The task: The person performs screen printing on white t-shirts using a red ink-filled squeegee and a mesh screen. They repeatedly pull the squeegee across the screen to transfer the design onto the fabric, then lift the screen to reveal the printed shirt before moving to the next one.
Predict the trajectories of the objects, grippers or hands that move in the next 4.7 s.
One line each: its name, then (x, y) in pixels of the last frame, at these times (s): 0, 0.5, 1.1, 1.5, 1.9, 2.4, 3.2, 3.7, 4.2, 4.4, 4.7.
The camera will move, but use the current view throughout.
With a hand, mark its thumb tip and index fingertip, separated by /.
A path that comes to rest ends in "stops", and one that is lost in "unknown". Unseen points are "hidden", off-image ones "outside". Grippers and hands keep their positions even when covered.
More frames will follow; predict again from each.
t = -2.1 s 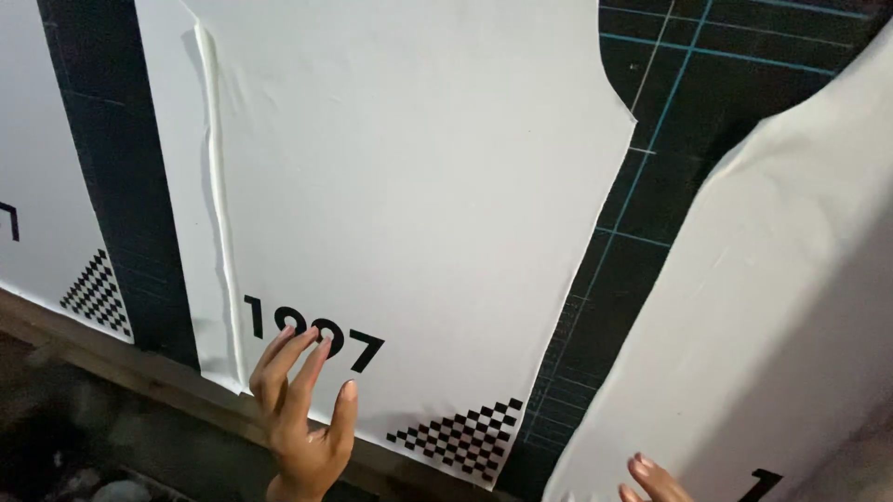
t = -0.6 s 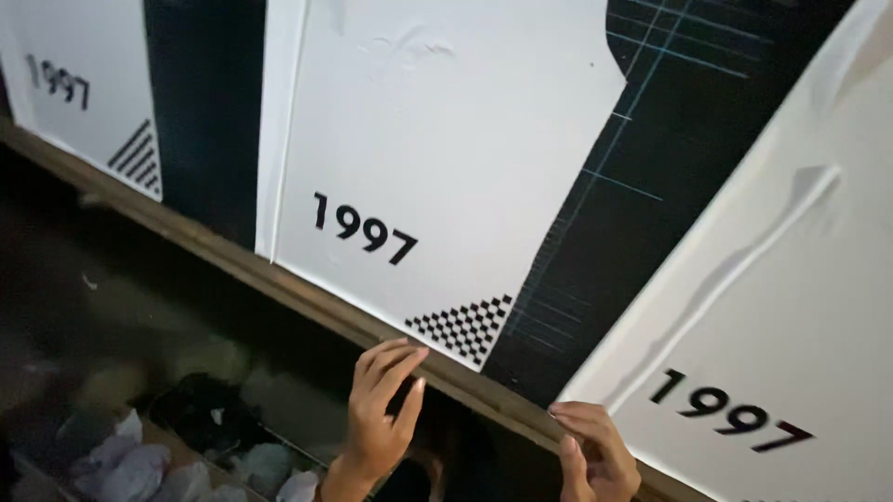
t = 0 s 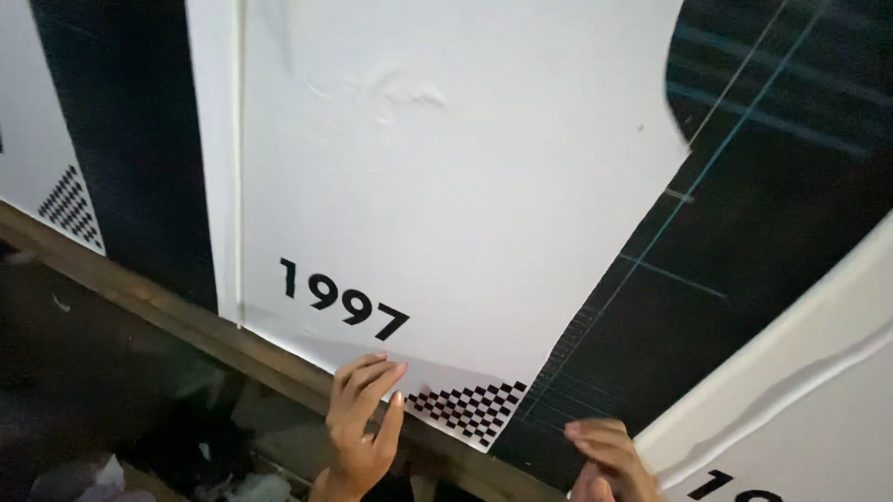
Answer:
left hand: (397, 391)/(404, 368) (316, 421)/(317, 390) (62, 398)/(52, 372) outside (107, 405)/(120, 387) outside outside outside outside outside outside
right hand: (602, 478)/(579, 446) (510, 451)/(495, 432) (180, 428)/(190, 402) (155, 382)/(177, 354) (243, 483)/(250, 456) outside outside outside outside outside outside

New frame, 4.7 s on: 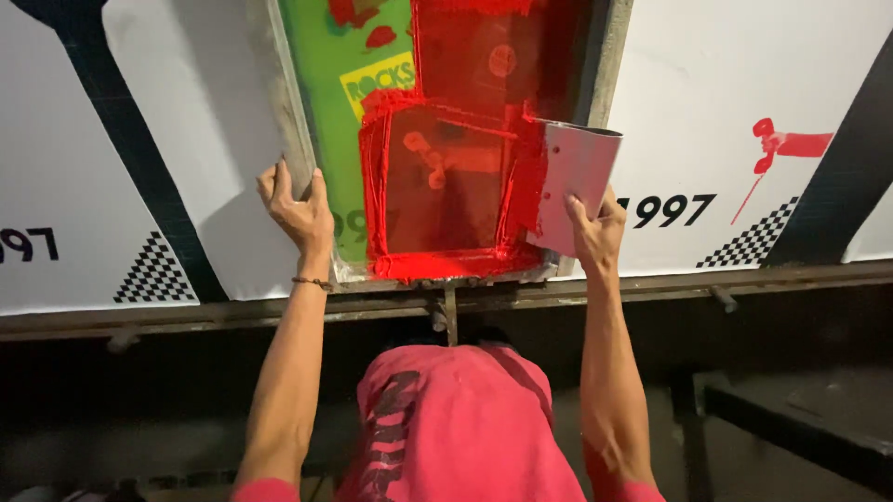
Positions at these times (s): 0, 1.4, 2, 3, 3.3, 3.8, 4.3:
metal-handled squeegee: (569, 187) (464, 234) (437, 247) (454, 156) (450, 176) (441, 269) (444, 171)
left hand: (313, 174)/(294, 165) (419, 243)/(383, 196) (402, 252)/(399, 236) (387, 156)/(403, 143) (381, 185)/(402, 177) (382, 283)/(400, 268) (373, 183)/(393, 173)
right hand: (556, 196)/(565, 211) (481, 247)/(500, 243) (473, 252)/(494, 241) (504, 166)/(513, 162) (501, 181)/(500, 186) (484, 266)/(481, 271) (494, 178)/(492, 184)

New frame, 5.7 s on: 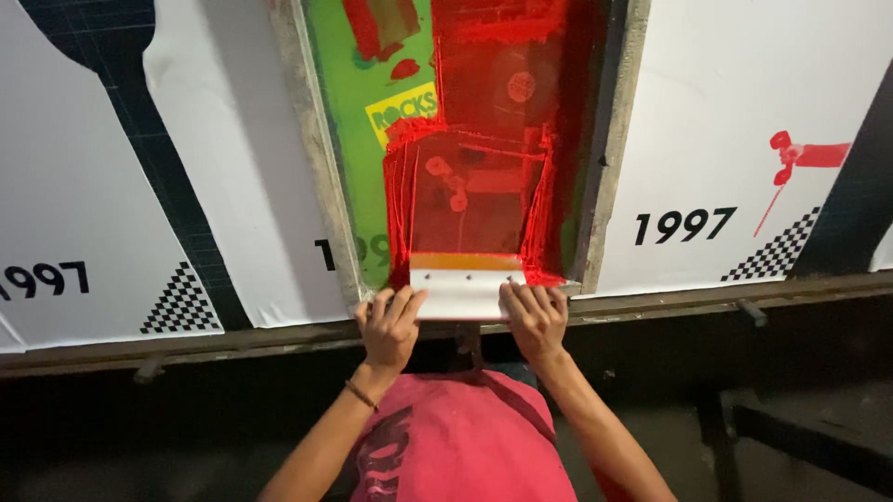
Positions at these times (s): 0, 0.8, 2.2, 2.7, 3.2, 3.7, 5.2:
metal-handled squeegee: (466, 287) (480, 184) (467, 315) (538, 243) (511, 287) (578, 245) (614, 208)
left hand: (400, 305)/(424, 292) (409, 195)/(430, 191) (419, 330)/(426, 315) (361, 262)/(346, 240) (403, 281)/(398, 262) (387, 281)/(380, 264) (355, 237)/(320, 219)
right hand: (505, 288)/(504, 291) (535, 198)/(526, 201) (514, 315)/(511, 311) (561, 269)/(580, 275) (540, 296)/(551, 289) (583, 282)/(592, 299) (588, 226)/(590, 234)

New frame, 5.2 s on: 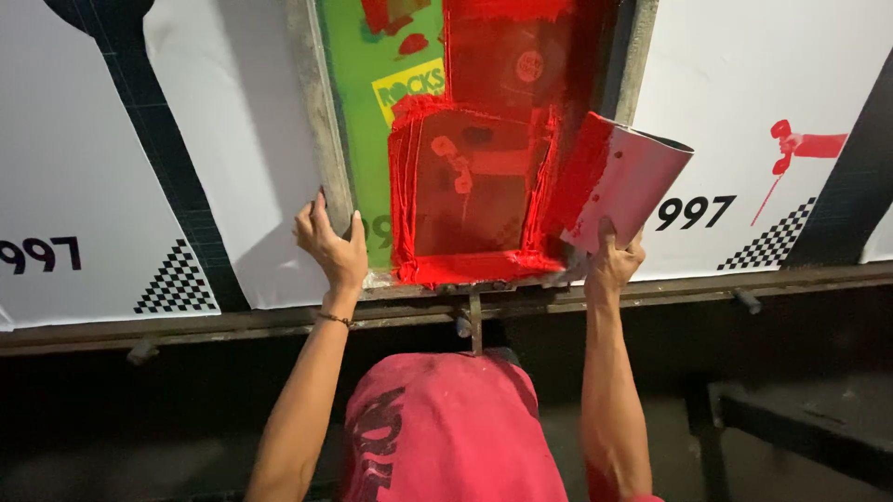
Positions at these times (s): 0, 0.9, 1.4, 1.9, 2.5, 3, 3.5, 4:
screen printing frame with red ink: (472, 114) (478, 111) (478, 103) (473, 102) (501, 106) (495, 102) (497, 106) (489, 109)
metal-handled squeegee: (619, 188) (619, 186) (608, 181) (603, 181) (632, 194) (642, 182) (638, 193) (646, 189)
left hand: (356, 217)/(320, 197) (353, 229)/(319, 206) (353, 230)/(320, 210) (351, 229)/(317, 207) (364, 207)/(338, 188) (369, 211)/(346, 196) (369, 211)/(344, 196) (361, 225)/(337, 214)
right hand: (592, 207)/(594, 214) (594, 211)/(599, 236) (592, 206)/(601, 224) (589, 214)/(600, 222) (616, 220)/(625, 238) (624, 216)/(634, 240) (627, 220)/(635, 230) (625, 223)/(631, 230)

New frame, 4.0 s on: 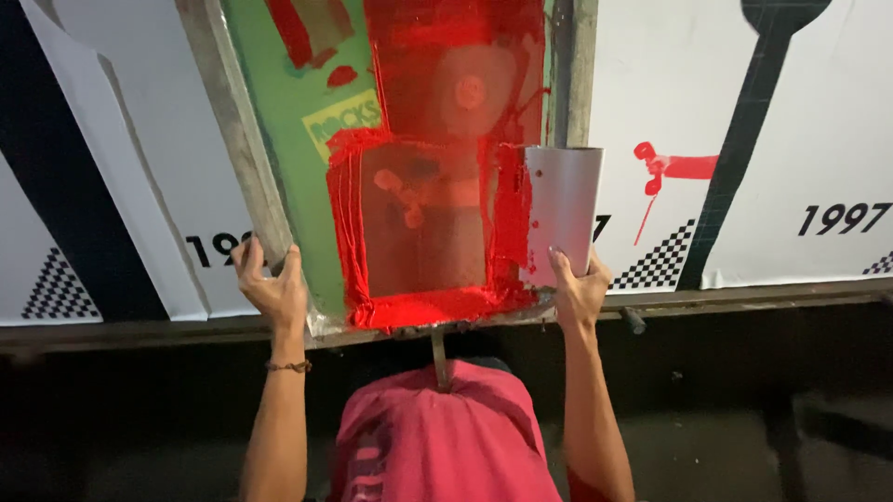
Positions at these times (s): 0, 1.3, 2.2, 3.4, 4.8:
screen printing frame with red ink: (407, 139) (360, 162) (367, 156) (367, 147) (367, 147)
metal-handled squeegee: (555, 215) (490, 232) (488, 229) (390, 287) (374, 224)
left hand: (292, 251)/(267, 242) (250, 249)/(227, 242) (254, 247)/(226, 234) (348, 301)/(346, 280) (306, 232)/(324, 227)
right hand: (538, 247)/(544, 254) (477, 251)/(484, 274) (480, 249)/(489, 268) (416, 294)/(436, 281) (432, 244)/(413, 234)

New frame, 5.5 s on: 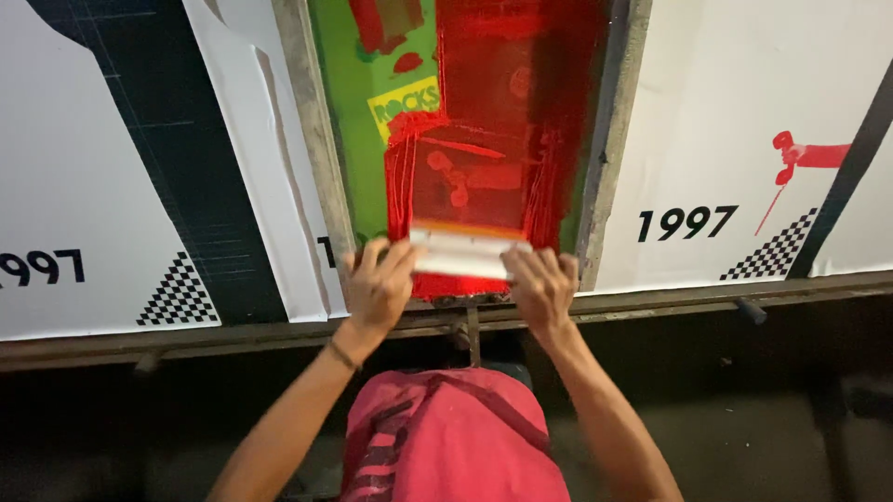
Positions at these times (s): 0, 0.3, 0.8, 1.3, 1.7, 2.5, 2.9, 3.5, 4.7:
metal-handled squeegee: (466, 251) (482, 176) (458, 281) (480, 164) (457, 251) (486, 169) (471, 231) (467, 300) (561, 232)
left hand: (400, 256)/(418, 252) (413, 171)/(431, 171) (396, 294)/(414, 286) (404, 174)/(425, 164) (391, 276)/(405, 260) (421, 169)/(433, 168) (408, 245)/(422, 239) (408, 320)/(424, 308) (349, 245)/(313, 228)
right hand: (519, 258)/(506, 256) (542, 198)/(521, 189) (500, 282)/(494, 285) (543, 189)/(523, 181) (504, 252)/(492, 252) (547, 189)/(528, 184) (518, 236)/(508, 238) (514, 307)/(503, 306) (566, 256)/(579, 247)

